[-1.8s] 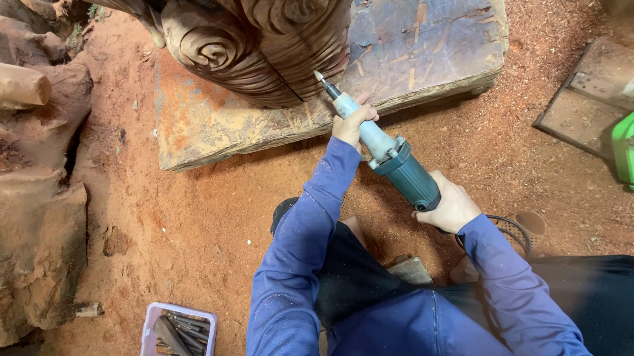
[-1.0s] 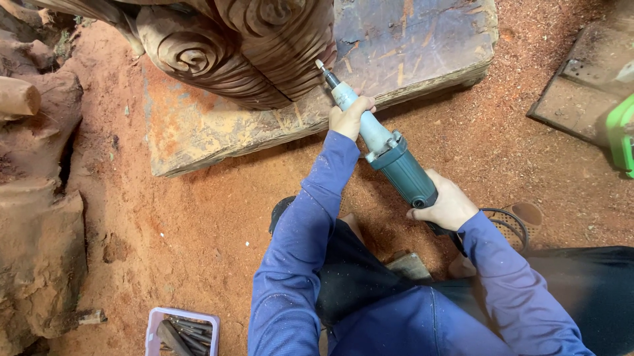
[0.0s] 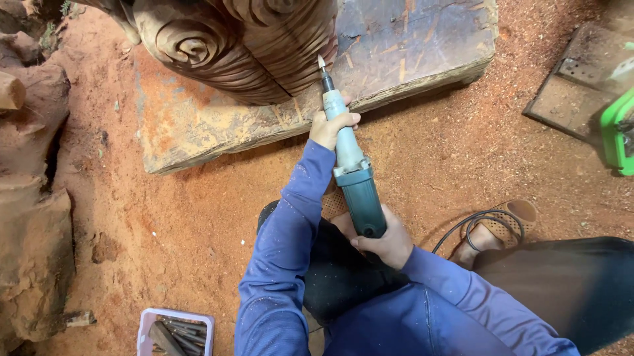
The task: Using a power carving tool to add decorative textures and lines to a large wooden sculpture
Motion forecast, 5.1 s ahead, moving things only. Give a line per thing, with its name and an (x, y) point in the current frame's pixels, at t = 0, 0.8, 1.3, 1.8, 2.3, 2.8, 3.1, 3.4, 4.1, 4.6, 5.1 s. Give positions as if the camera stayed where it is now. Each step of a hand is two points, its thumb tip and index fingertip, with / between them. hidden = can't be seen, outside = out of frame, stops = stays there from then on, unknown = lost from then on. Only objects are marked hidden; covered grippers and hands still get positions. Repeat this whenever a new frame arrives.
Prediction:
left hand: (361, 115)/(355, 103) (356, 115)/(351, 101) (373, 118)/(366, 100) (350, 112)/(346, 100) (367, 102)/(358, 93) (376, 98)/(362, 99) (381, 98)/(363, 98) (383, 97)/(363, 98) (380, 105)/(370, 98) (363, 109)/(363, 95) (367, 105)/(359, 98)
right hand: (349, 241)/(361, 214) (351, 239)/(363, 212) (384, 211)/(395, 179) (384, 199)/(390, 167) (387, 200)/(394, 167) (386, 202)/(396, 171) (384, 204)/(393, 174) (383, 206)/(392, 177) (371, 218)/(382, 192) (356, 215)/(367, 189) (358, 215)/(367, 191)

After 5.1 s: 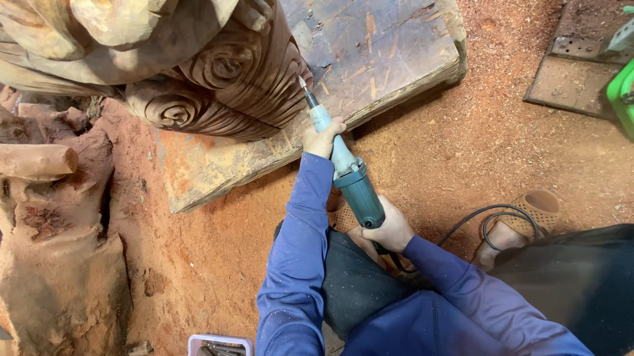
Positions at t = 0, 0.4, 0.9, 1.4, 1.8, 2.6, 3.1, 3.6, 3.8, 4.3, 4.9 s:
left hand: (347, 125)/(340, 119) (349, 117)/(340, 117) (344, 124)/(337, 126) (341, 123)/(335, 125) (349, 127)/(341, 128) (359, 124)/(346, 124) (380, 127)/(375, 128) (343, 126)/(325, 118) (341, 123)/(323, 117) (350, 112)/(340, 105) (330, 127)/(327, 116)
right hand: (356, 230)/(364, 206) (360, 227)/(369, 199) (359, 229)/(368, 201) (364, 227)/(372, 199) (364, 226)/(371, 199) (356, 226)/(363, 202) (374, 230)/(377, 189) (382, 206)/(385, 172) (380, 207)/(383, 173) (381, 202)/(386, 169) (379, 200)/(379, 166)

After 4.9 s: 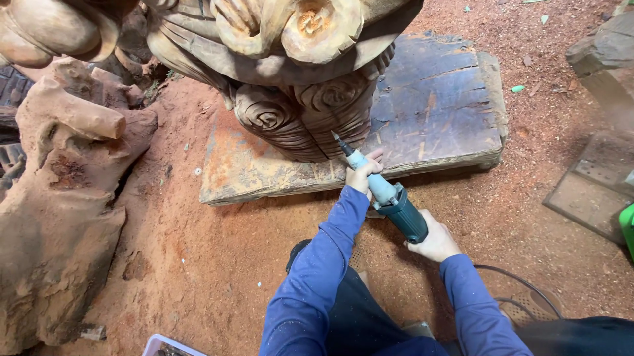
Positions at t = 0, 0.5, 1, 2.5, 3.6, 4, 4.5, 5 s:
left hand: (384, 166)/(383, 157) (394, 161)/(391, 151) (406, 153)/(397, 143) (422, 137)/(413, 129) (427, 135)/(416, 125) (423, 133)/(413, 126) (424, 134)/(412, 130) (426, 141)/(420, 136)
right hand: (404, 245)/(411, 215) (404, 241)/(413, 214) (398, 235)/(408, 208) (471, 221)/(473, 189) (474, 223)/(477, 191) (469, 225)/(471, 194) (462, 231)/(465, 203) (459, 247)/(464, 218)

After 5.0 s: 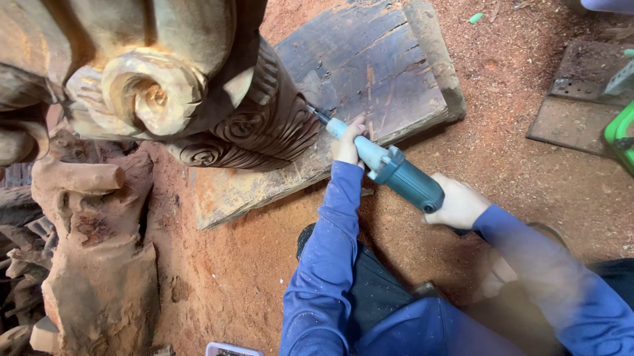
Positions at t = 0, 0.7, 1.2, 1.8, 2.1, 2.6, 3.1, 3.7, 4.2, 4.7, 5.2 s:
left hand: (366, 124)/(363, 118) (331, 142)/(316, 124) (336, 137)/(319, 120) (355, 128)/(333, 105) (345, 138)/(320, 117) (339, 127)/(328, 119) (345, 122)/(336, 122) (341, 127)/(320, 120) (338, 121)/(319, 119) (348, 140)/(324, 120) (336, 165)/(310, 130)
right hand: (424, 221)/(427, 188) (408, 198)/(403, 160) (409, 197)/(405, 160) (405, 192)/(406, 155) (400, 192)/(396, 159) (390, 188)/(389, 155) (387, 188)/(387, 155) (377, 199)/(379, 167) (375, 198)/(376, 167) (377, 209)/(379, 178) (362, 243)/(363, 207)

